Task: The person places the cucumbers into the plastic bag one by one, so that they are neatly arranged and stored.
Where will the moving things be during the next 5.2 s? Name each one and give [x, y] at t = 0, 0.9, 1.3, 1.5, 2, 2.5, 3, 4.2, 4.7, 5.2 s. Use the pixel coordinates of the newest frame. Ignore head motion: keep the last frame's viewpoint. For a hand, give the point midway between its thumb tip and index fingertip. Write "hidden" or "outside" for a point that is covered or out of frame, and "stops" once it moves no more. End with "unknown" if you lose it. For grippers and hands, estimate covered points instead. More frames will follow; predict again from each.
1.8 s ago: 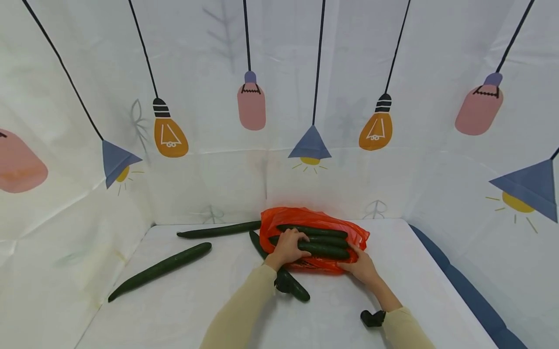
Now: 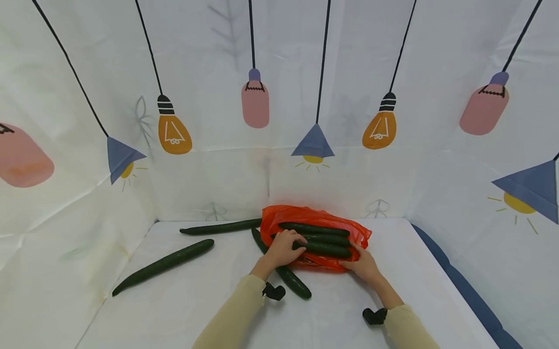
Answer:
thick dark green cucumber: [163, 265] [163, 265] [163, 265] [163, 265] [163, 265] [163, 264] [165, 265] [221, 246] [258, 236] [285, 227]
left hand: [307, 250] [267, 263] [225, 256] [206, 254] [180, 253] [175, 261] [180, 265] [235, 248] [273, 239] [298, 231]

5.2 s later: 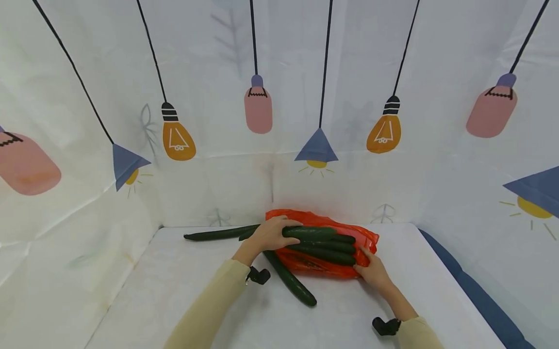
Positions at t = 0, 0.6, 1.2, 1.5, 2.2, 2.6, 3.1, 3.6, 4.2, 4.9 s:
thick dark green cucumber: [288, 233] [307, 232] [314, 231] stops
left hand: [302, 236] [318, 235] [325, 235] [326, 235] [330, 236] [327, 235] [327, 235] [325, 231] [311, 225] [273, 214]

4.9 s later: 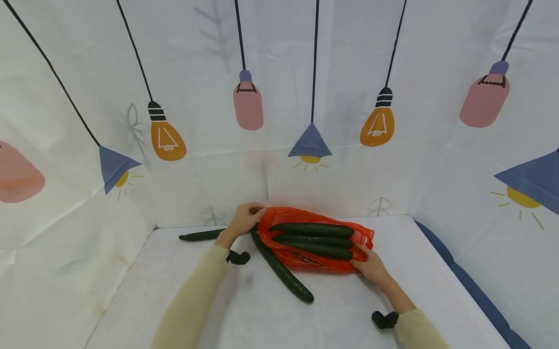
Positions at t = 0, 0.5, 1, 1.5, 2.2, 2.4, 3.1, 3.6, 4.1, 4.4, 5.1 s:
slender dark green cucumber: [217, 234] [217, 234] [217, 234] [224, 231] [222, 228] [218, 227] [213, 213] [237, 207] [271, 217] [285, 222] [312, 228]
left hand: [267, 212] [247, 216] [237, 223] [234, 231] [233, 228] [230, 225] [224, 210] [249, 207] [284, 218] [299, 223] [325, 230]

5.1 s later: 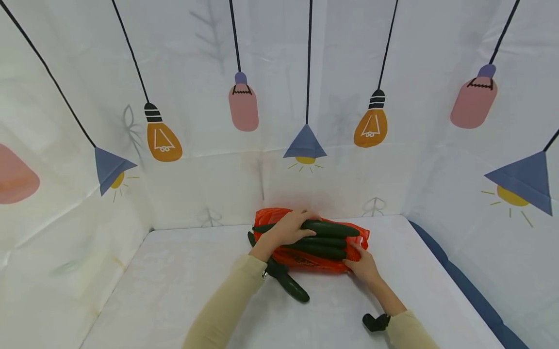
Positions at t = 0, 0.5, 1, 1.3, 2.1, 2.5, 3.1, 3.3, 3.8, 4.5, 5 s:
slender dark green cucumber: [307, 227] [320, 230] [315, 234] [313, 236] [311, 239] stops
left hand: [320, 229] [336, 234] [328, 238] [326, 240] [323, 243] [322, 244] [321, 245] [319, 244] [315, 243] [305, 243] [297, 260]

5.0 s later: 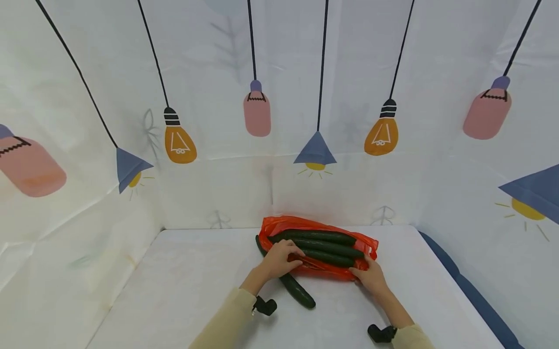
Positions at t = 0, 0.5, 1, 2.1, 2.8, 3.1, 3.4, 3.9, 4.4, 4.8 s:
dark green cucumber: [283, 275] [283, 275] [281, 272] [276, 277] [291, 259] [301, 251] [304, 248] [310, 244] [315, 242] [317, 240]
left hand: [304, 264] [286, 277] [283, 277] [284, 285] [301, 268] [310, 259] [312, 256] [316, 250] [323, 246] [324, 242]

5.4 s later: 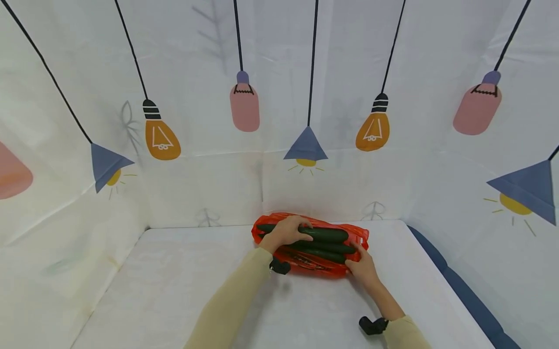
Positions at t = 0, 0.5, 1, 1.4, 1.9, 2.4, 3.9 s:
left hand: [314, 237] [319, 238] [321, 238] [319, 238] [311, 235] [298, 233] [235, 253]
right hand: [353, 254] [353, 256] [353, 256] [353, 258] [353, 258] [353, 259] [373, 259]

